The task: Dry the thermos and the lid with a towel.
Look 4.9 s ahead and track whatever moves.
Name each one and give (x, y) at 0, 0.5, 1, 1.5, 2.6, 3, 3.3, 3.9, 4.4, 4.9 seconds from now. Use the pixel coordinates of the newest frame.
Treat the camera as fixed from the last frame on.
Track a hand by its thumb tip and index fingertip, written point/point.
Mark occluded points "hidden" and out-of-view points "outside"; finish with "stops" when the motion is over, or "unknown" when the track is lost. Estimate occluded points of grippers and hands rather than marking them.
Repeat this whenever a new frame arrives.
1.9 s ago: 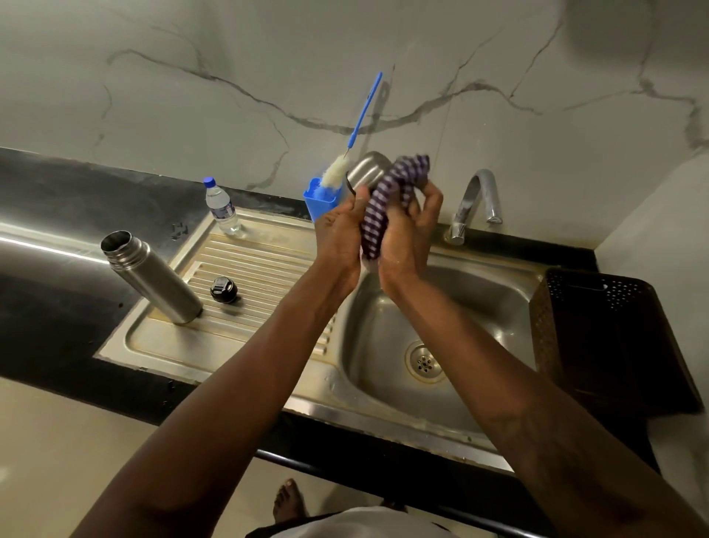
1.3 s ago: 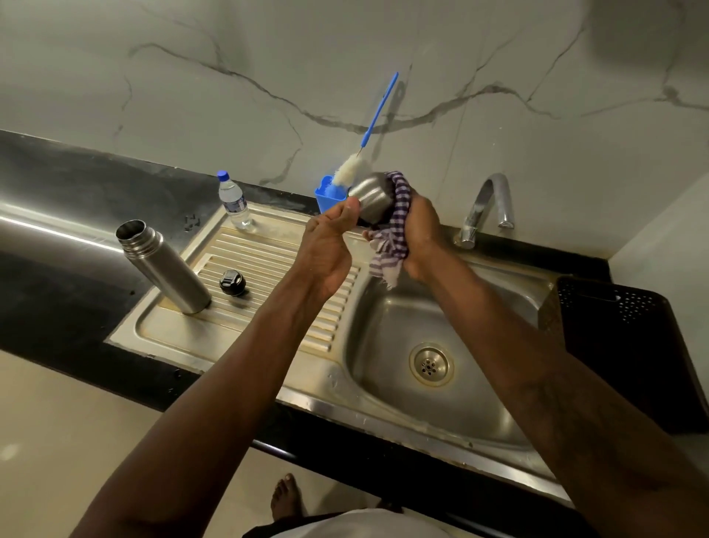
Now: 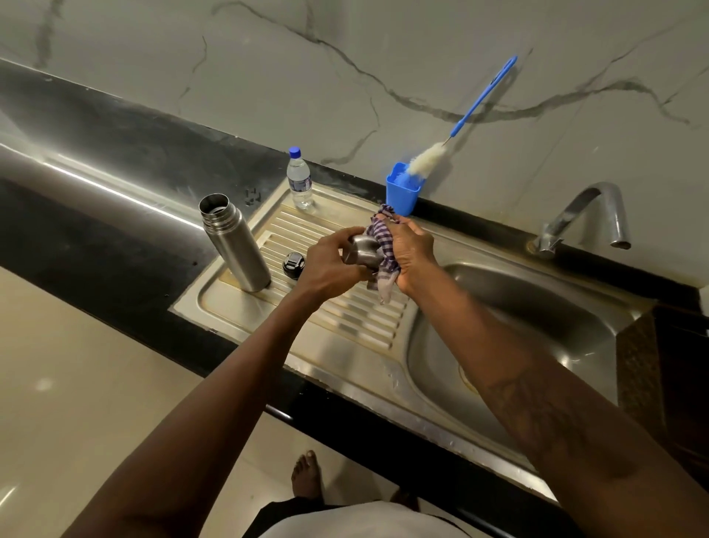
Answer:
purple checkered towel: (384, 246) (373, 259) (370, 262) (391, 260) (561, 294) (588, 322) (607, 315) (605, 314) (629, 317) (650, 338)
steel thermos cup lid: (363, 252) (315, 231) (306, 238) stops
left hand: (370, 272)/(360, 228) (320, 237)/(307, 225) (311, 242)/(295, 234) (391, 224)/(397, 234) (510, 273)/(510, 258) (498, 258)/(483, 260) (543, 255)/(526, 301) (569, 255)/(553, 273) (618, 288)/(601, 276) (621, 295)/(594, 249)
right hand: (374, 222)/(382, 217) (374, 237)/(374, 239) (381, 236)/(366, 249) (415, 217)/(370, 238) (568, 256)/(554, 256) (593, 283)/(560, 273) (592, 266)/(560, 269) (597, 286)/(570, 271) (643, 287)/(621, 288) (658, 317)/(647, 290)

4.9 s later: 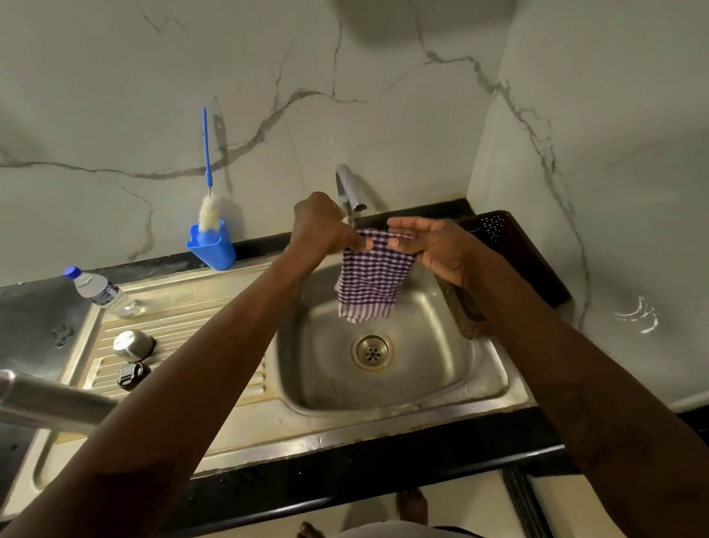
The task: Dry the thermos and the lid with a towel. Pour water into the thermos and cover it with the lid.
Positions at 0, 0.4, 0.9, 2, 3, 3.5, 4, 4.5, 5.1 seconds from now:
purple checkered towel: (372, 274) (421, 241) (471, 234) (479, 284) (478, 269) stops
steel thermos flask: (50, 404) (50, 404) (50, 404) (50, 404) (50, 404) (50, 404) (50, 404) (56, 402) (66, 382)
left hand: (371, 246)/(344, 221) (416, 202)/(407, 210) (442, 185)/(454, 193) (464, 247)/(463, 247) (253, 287)/(244, 280) (111, 333)/(100, 324) (60, 323)/(46, 313) (19, 362)/outside (31, 341)/(9, 321)
right hand: (393, 249)/(389, 230) (437, 216)/(439, 208) (492, 216)/(489, 216) (481, 248)/(489, 248) (271, 283)/(275, 284) (139, 331)/(147, 327) (73, 352)/(78, 330) (6, 422)/(11, 358) (8, 392)/(19, 352)

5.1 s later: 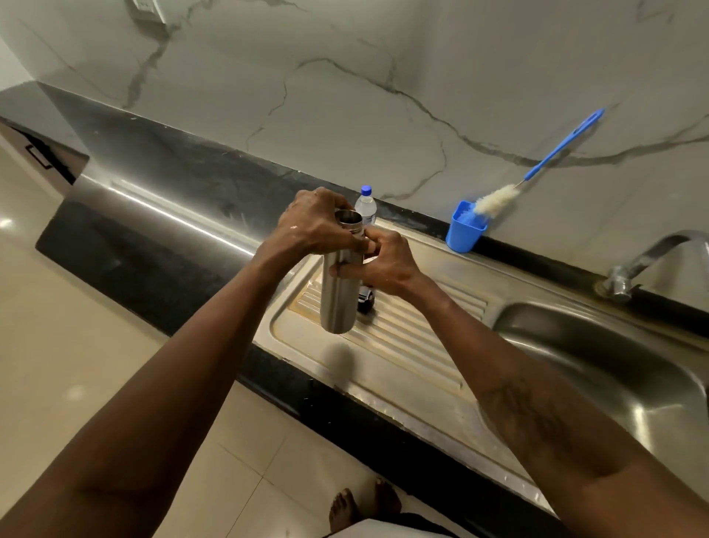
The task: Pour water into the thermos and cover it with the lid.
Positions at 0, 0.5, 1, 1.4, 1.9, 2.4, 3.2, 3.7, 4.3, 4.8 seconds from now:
steel thermos flask: (342, 277) (449, 274) (468, 278) (469, 277) (469, 270) stops
clear plastic water bottle: (366, 211) (366, 211) (366, 211) (366, 211) (366, 211) (366, 211) (389, 236) (428, 300) (435, 318) (420, 329)
small blue bottle cap: (366, 190) (366, 190) (366, 190) (366, 190) (366, 190) (367, 192) (400, 200) (448, 266) (455, 281) (441, 292)
left hand: (377, 243)/(358, 216) (476, 264)/(464, 231) (488, 274)/(485, 240) (488, 260)/(474, 232) (386, 204)/(361, 190) (380, 213)/(362, 199) (401, 242)/(402, 219) (446, 308)/(441, 284) (454, 323)/(449, 303) (420, 333)/(429, 317)
right hand: (339, 269)/(350, 242) (444, 275)/(457, 243) (461, 278)/(477, 249) (463, 271)/(499, 222) (391, 220)/(410, 184) (369, 205)/(384, 188) (388, 198)/(403, 213) (433, 261)/(451, 269) (449, 264)/(462, 283) (428, 287)/(446, 297)

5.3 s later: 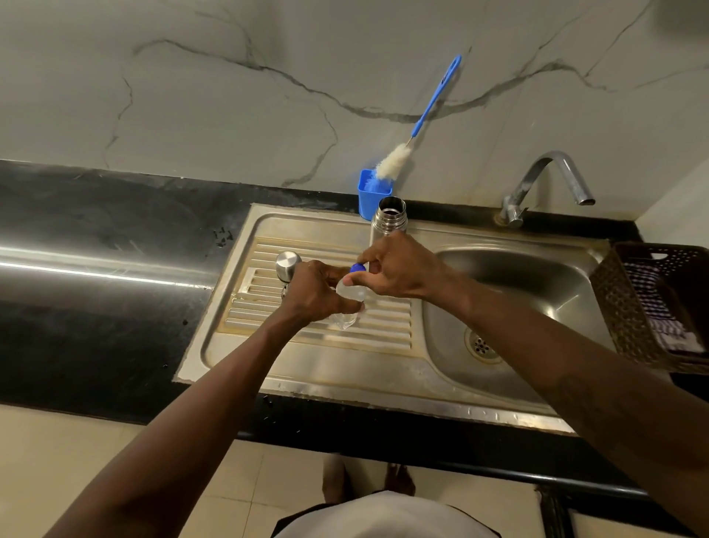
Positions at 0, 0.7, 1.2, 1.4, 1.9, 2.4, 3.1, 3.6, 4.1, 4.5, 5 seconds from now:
steel thermos flask: (388, 231) (388, 231) (388, 231) (388, 231) (388, 231) (388, 231) (389, 247) (471, 266) (543, 298) (551, 296) (544, 294)
clear plastic water bottle: (350, 301) (354, 303) (346, 306) (343, 308) (341, 306) (342, 307) (345, 272) (414, 256) (494, 266) (507, 260) (492, 249)
small blue bottle cap: (358, 270) (356, 273) (347, 278) (359, 280) (378, 316) stops
left hand: (359, 308)/(359, 280) (361, 310)/(362, 291) (352, 319)/(346, 299) (352, 317)/(350, 295) (354, 325)/(346, 292) (358, 326)/(347, 297) (361, 287)/(349, 259) (432, 273)/(422, 246) (514, 279)/(510, 248) (517, 273)/(517, 244) (503, 259)/(509, 229)
right hand: (347, 277)/(356, 264) (346, 285)/(357, 275) (359, 287)/(337, 276) (359, 291)/(354, 275) (376, 327)/(377, 320) (378, 294)/(396, 284) (366, 250)/(393, 222) (448, 265)/(478, 241) (523, 305)/(538, 271) (531, 300)/(543, 270) (525, 297)/(535, 266)

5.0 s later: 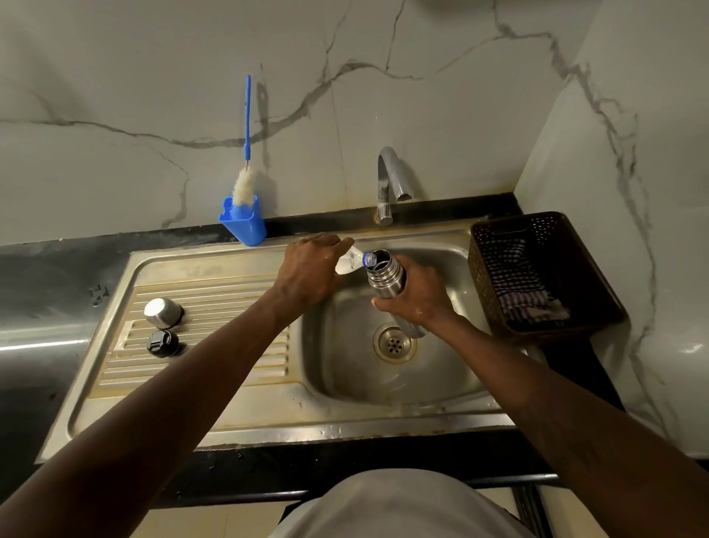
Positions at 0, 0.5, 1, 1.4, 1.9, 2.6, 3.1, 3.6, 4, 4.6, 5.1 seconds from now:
clear plastic water bottle: (336, 260) (331, 248) (330, 246) (328, 243) (328, 242) (327, 239) stops
left hand: (344, 268)/(345, 237) (329, 263)/(340, 230) (322, 268)/(339, 233) (322, 268)/(337, 233) (321, 265)/(337, 232) stops

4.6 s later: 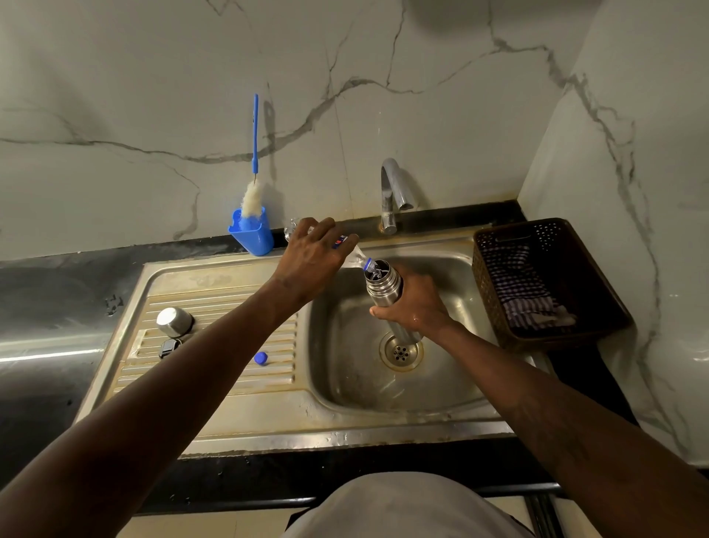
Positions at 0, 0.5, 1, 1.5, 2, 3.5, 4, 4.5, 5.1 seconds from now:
steel thermos flask: (392, 302) (392, 302) (391, 301) (391, 300) (388, 300) (343, 303) (303, 311) (283, 314) (256, 325)
clear plastic water bottle: (331, 244) (332, 243) (332, 243) (331, 241) (334, 236) (255, 298) (217, 342) (216, 347) (201, 355)
left hand: (321, 272)/(341, 239) (323, 269)/(343, 237) (323, 267)/(344, 234) (325, 262)/(346, 231) (330, 258)/(350, 232) (271, 308)/(246, 282) (237, 349)/(217, 329) (236, 354)/(215, 334) (236, 374)/(198, 313)
right hand: (370, 312)/(380, 276) (369, 312)/(381, 278) (369, 312)/(381, 277) (368, 311)/(380, 277) (366, 313)/(377, 277) (319, 316)/(335, 278) (278, 323)/(300, 283) (256, 323)/(282, 279) (217, 334)/(256, 288)

